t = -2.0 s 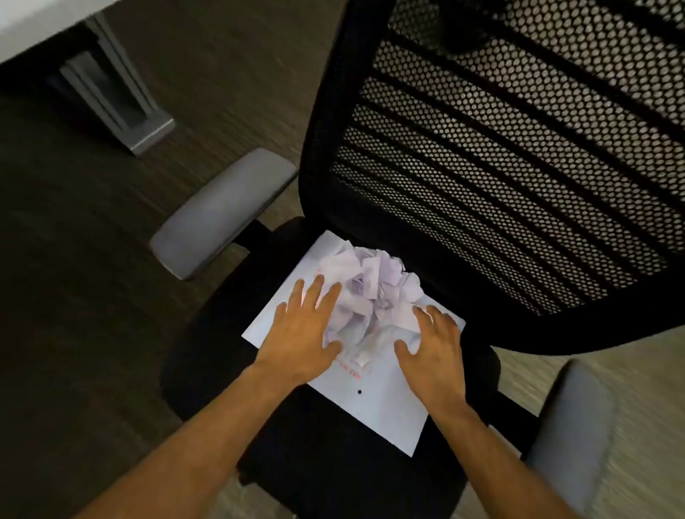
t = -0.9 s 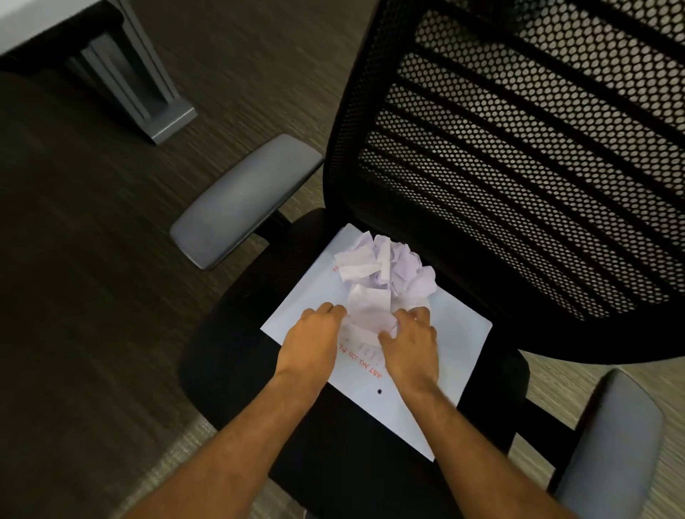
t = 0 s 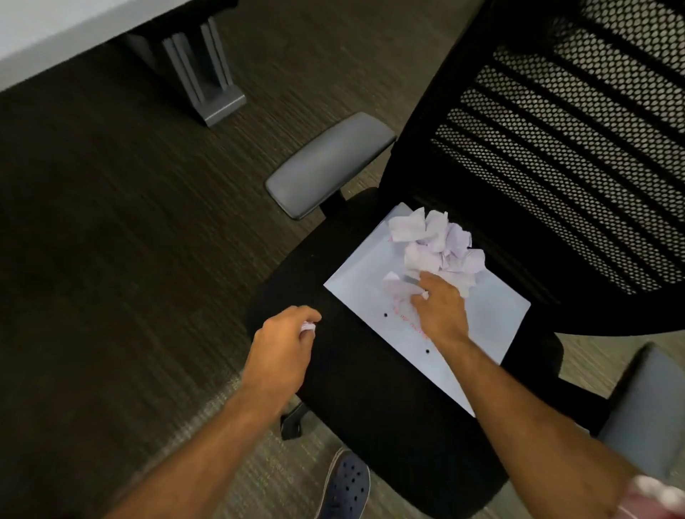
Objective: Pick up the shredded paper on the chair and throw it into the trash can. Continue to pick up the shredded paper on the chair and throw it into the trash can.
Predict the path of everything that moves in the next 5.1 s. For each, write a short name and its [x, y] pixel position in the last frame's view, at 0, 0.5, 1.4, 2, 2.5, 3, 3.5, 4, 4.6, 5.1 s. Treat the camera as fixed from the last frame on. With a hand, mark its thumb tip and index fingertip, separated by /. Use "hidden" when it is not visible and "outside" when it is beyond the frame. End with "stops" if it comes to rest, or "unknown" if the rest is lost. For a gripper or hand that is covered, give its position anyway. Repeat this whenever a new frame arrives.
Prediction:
small wad of paper scraps: [308, 326] [287, 328] outside outside outside hidden hidden hidden hidden hidden
bunch of torn paper scraps: [410, 291] [392, 285] outside outside outside stops
bunch of torn paper scraps: hidden hidden hidden hidden hidden hidden hidden hidden [453, 275] [466, 288]
left hand: [309, 326]/[317, 313] [291, 328]/[301, 313] outside outside outside outside [289, 316]/[266, 274] [400, 271]/[387, 229] [422, 272]/[429, 229] [412, 267]/[415, 256]
right hand: [419, 295]/[416, 279] [382, 298]/[386, 300] outside outside outside [23, 428]/[28, 411] [333, 290]/[329, 270] [435, 293]/[460, 250] [447, 290]/[450, 269] [470, 289]/[465, 290]

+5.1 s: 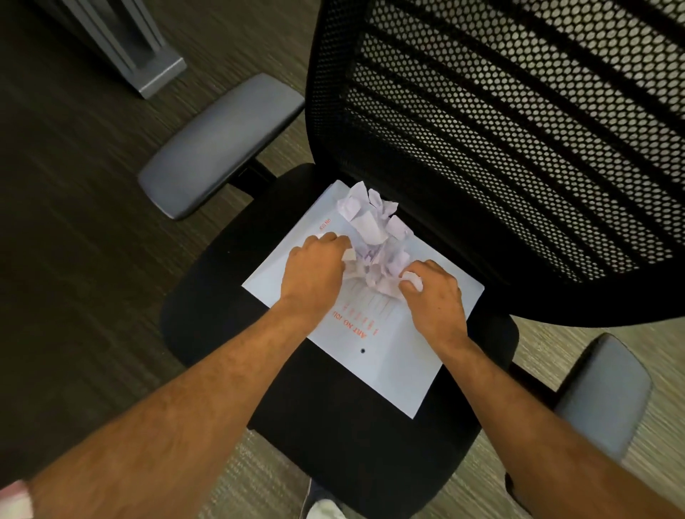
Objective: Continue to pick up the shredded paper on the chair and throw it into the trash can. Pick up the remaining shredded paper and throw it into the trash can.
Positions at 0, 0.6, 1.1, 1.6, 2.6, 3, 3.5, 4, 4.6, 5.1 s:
small wad of paper scraps: [349, 256] [281, 277] [117, 344] outside outside outside hidden hidden hidden hidden
bunch of torn paper scraps: [405, 278] [403, 290] [218, 348] outside outside outside hidden hidden hidden hidden
left hand: [340, 259]/[345, 246] [279, 284]/[282, 269] [114, 350]/[120, 338] outside outside outside outside outside [263, 302]/[254, 264] [342, 281]/[354, 247]
right hand: [408, 279]/[404, 280] [404, 278]/[402, 277] [227, 329]/[228, 329] outside outside outside outside outside [335, 263]/[338, 241] [365, 233]/[360, 199]

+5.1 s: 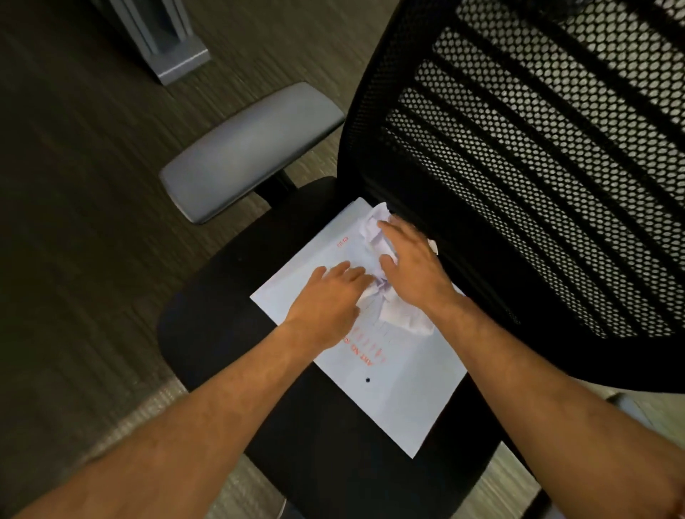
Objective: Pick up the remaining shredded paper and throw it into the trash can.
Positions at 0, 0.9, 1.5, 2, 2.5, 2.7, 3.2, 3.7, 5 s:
crumpled paper scraps: [372, 287] [328, 288] [314, 287] [361, 329] [385, 337] [361, 333] [193, 363] outside outside
bunch of torn paper scraps: [379, 230] [364, 262] [358, 276] [421, 282] [438, 308] [422, 309] [274, 342] [18, 426] outside
left hand: [355, 304]/[372, 270] [319, 289]/[326, 276] [307, 286]/[312, 271] [355, 325]/[379, 293] [376, 333]/[386, 322] [353, 332]/[364, 326] [190, 362]/[194, 350] outside outside
right hand: [385, 256]/[383, 221] [354, 301]/[373, 248] [367, 286]/[354, 264] [418, 270]/[419, 251] [431, 294]/[436, 276] [419, 295]/[425, 277] [269, 321]/[270, 299] outside outside

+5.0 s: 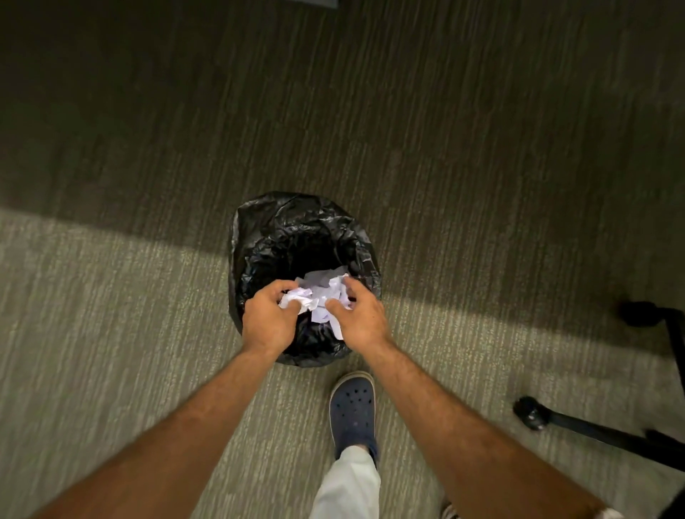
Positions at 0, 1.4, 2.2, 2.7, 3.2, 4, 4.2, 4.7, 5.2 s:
torn white paper scrap: outside outside outside outside outside outside outside [643, 269] [395, 255]
small bunch of white paper scraps: outside outside outside outside outside outside outside outside [492, 271]
left hand: [297, 302]/[300, 289] outside outside outside outside outside outside [662, 273]/[654, 258] [392, 259]/[387, 238]
right hand: [326, 299]/[344, 277] outside outside outside outside outside outside outside [492, 220]/[480, 235]

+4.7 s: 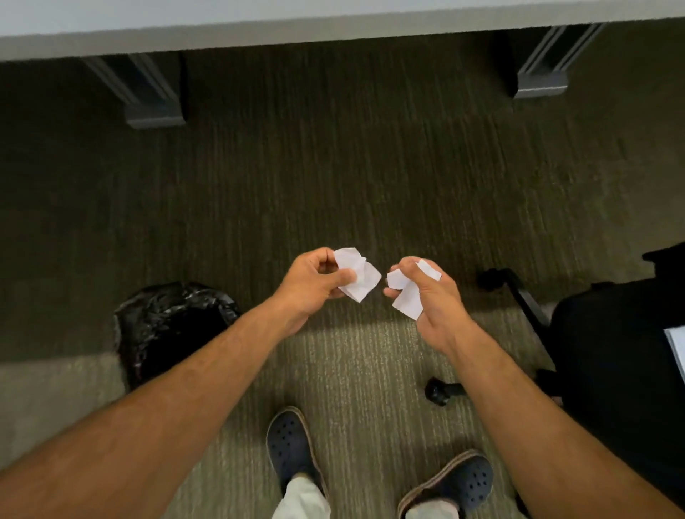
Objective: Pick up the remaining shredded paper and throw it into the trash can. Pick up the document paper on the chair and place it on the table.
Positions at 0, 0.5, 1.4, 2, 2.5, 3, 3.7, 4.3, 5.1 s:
pale blue document folder: [678, 348] [678, 348] [678, 348] [678, 348] [678, 348] outside [683, 408] outside hidden
torn white paper scrap: [356, 274] [202, 318] [199, 368] hidden hidden hidden hidden hidden hidden
small bunch of white paper scraps: [411, 289] [258, 309] [212, 361] hidden hidden hidden hidden hidden hidden
left hand: [352, 277]/[351, 267] [204, 321]/[198, 308] [183, 374]/[175, 367] [304, 298]/[292, 282] [596, 323]/[571, 293] outside/[677, 350] outside outside unknown
right hand: [397, 263]/[399, 264] [247, 276]/[253, 285] [224, 348]/[221, 350] [364, 281]/[352, 286] outside/[679, 323] outside outside outside unknown

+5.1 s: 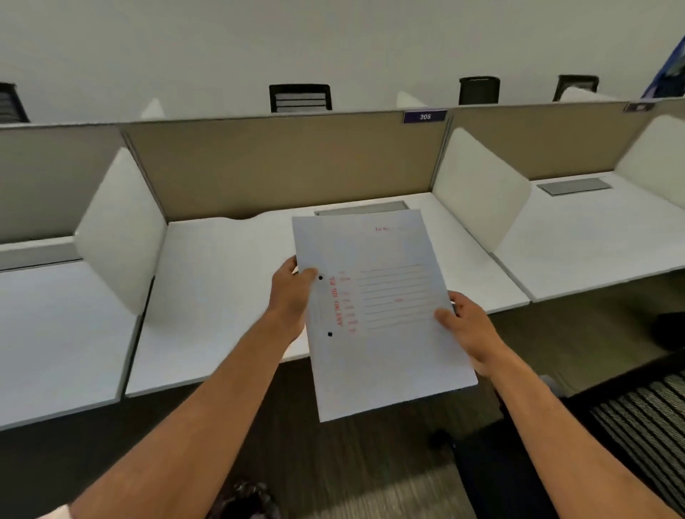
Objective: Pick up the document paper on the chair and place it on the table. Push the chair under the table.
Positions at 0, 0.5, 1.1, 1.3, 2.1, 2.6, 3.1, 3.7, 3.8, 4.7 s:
pale blue document folder: [378, 307] [342, 234] [321, 187] [309, 189] [293, 225] stops
left hand: [319, 269]/[321, 256] [290, 249]/[299, 236] [283, 193]/[290, 185] [275, 191]/[280, 185] [268, 225]/[269, 224] [271, 216]/[263, 218] [292, 199]/[280, 192] [333, 251]/[309, 240] [343, 266]/[316, 253] [617, 486]/[559, 449]
right hand: [435, 310]/[434, 298] [387, 236]/[384, 229] [356, 193]/[351, 187] [343, 196]/[337, 190] [318, 225]/[313, 221] [314, 216]/[317, 212] [324, 195]/[326, 189] [386, 230]/[386, 217] [398, 244]/[397, 229] outside/[671, 372]

